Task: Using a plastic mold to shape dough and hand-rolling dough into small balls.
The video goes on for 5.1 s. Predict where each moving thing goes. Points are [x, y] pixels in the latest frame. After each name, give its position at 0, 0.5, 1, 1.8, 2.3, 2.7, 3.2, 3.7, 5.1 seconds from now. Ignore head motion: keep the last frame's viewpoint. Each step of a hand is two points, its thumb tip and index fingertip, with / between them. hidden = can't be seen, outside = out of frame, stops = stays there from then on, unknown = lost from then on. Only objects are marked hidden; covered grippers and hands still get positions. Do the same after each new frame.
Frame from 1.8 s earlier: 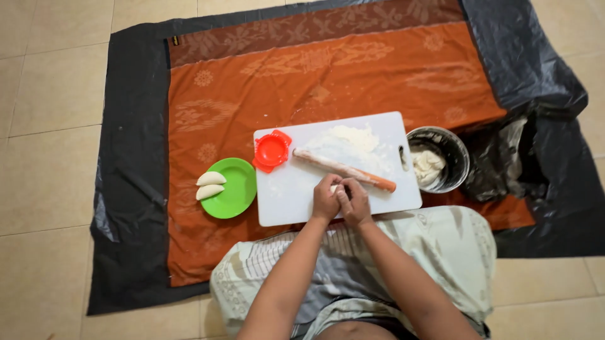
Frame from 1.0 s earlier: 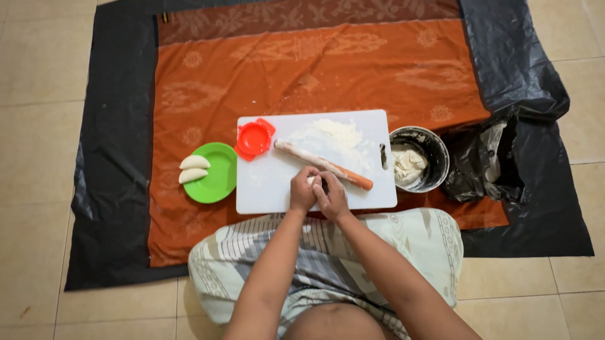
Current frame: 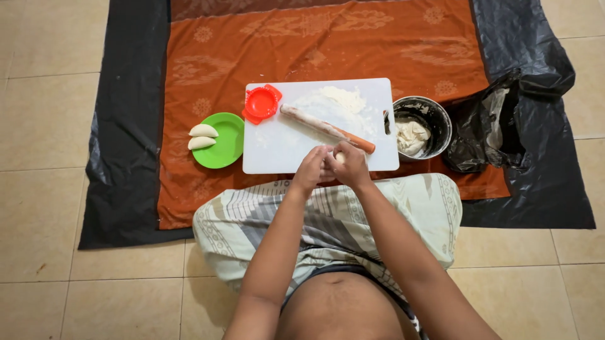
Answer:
small white dough ball: [339, 159] [323, 146] hidden hidden hidden [342, 157] [317, 155] [348, 161] hidden
left hand: [325, 147]/[331, 148] [332, 143]/[328, 135] [316, 127]/[329, 136] [312, 129]/[317, 141] [318, 134]/[323, 134] [330, 140]/[335, 138] [313, 133]/[325, 151] [314, 146]/[323, 149] [330, 172]/[334, 166]
right hand: [325, 154]/[333, 155] [340, 141]/[328, 137] [324, 150]/[318, 136] [339, 150]/[327, 134] [334, 147]/[329, 151] [349, 134]/[342, 142] [329, 156]/[321, 143] [328, 153]/[342, 162] [330, 173]/[339, 177]

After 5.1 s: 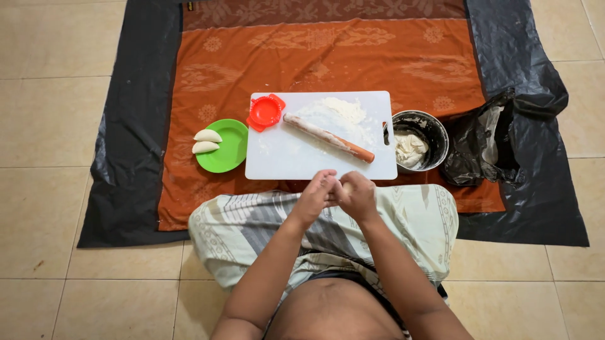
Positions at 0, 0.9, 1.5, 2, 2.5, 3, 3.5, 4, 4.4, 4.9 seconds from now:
small white dough ball: hidden [337, 169] [338, 159] [338, 154] [334, 157] [338, 164] [338, 163] [322, 157] hidden hidden
left hand: [332, 177]/[336, 172] [317, 157]/[317, 159] [308, 155]/[309, 157] [306, 153]/[308, 156] [302, 152]/[304, 152] [303, 152]/[304, 153] [305, 154]/[304, 153] [320, 152]/[322, 151] [310, 146]/[312, 153] [309, 144]/[309, 148]
right hand: [331, 179]/[340, 183] [323, 163]/[331, 166] [323, 153]/[332, 156] [323, 150]/[333, 155] [321, 151]/[331, 153] [322, 158]/[331, 162] [322, 161]/[332, 163] [337, 157]/[331, 145] [325, 149]/[319, 150] [320, 142]/[318, 148]

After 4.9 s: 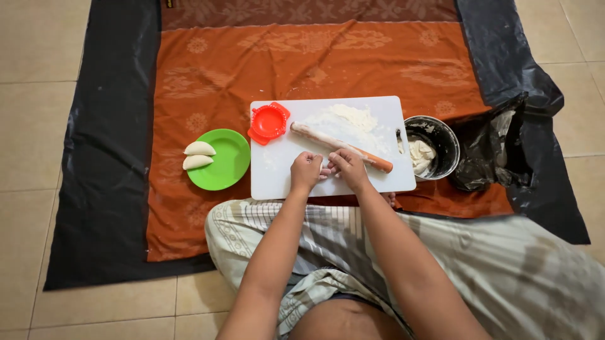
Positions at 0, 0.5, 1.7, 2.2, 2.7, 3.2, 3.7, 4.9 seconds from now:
small white dough ball: hidden hidden [334, 171] [355, 167] [353, 167] [351, 167] [349, 166] [355, 167]
left hand: [321, 157]/[321, 160] [325, 156]/[322, 162] [327, 154]/[328, 162] [328, 156]/[328, 159] [320, 156]/[324, 163] [331, 162]/[330, 151] [331, 163]/[336, 162] [343, 153]/[339, 156]
right hand: [332, 153]/[329, 160] [326, 152]/[324, 157] [343, 162]/[334, 157] [337, 160]/[349, 167] [343, 171]/[330, 165] [337, 155]/[334, 160] [337, 158]/[340, 165] [341, 157]/[347, 167]

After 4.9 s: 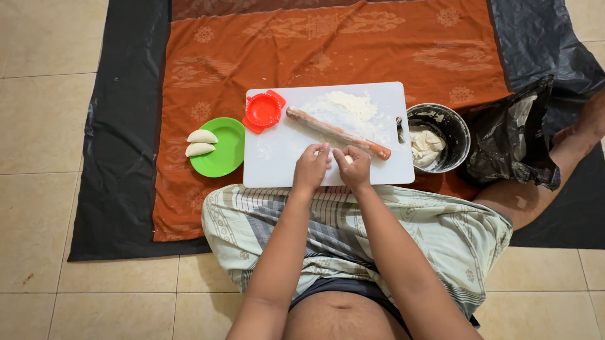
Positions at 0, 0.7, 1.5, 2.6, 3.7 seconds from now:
small white dough ball: [348, 160] [349, 156] [352, 151] [369, 166] [364, 158]
left hand: [329, 145]/[328, 148] [324, 113]/[332, 125] [344, 137]/[345, 132] [351, 143]/[350, 134] [332, 140]/[341, 135]
right hand: [333, 149]/[339, 160] [359, 117]/[350, 112] [380, 139]/[362, 134] [394, 137]/[365, 157] [379, 136]/[355, 149]

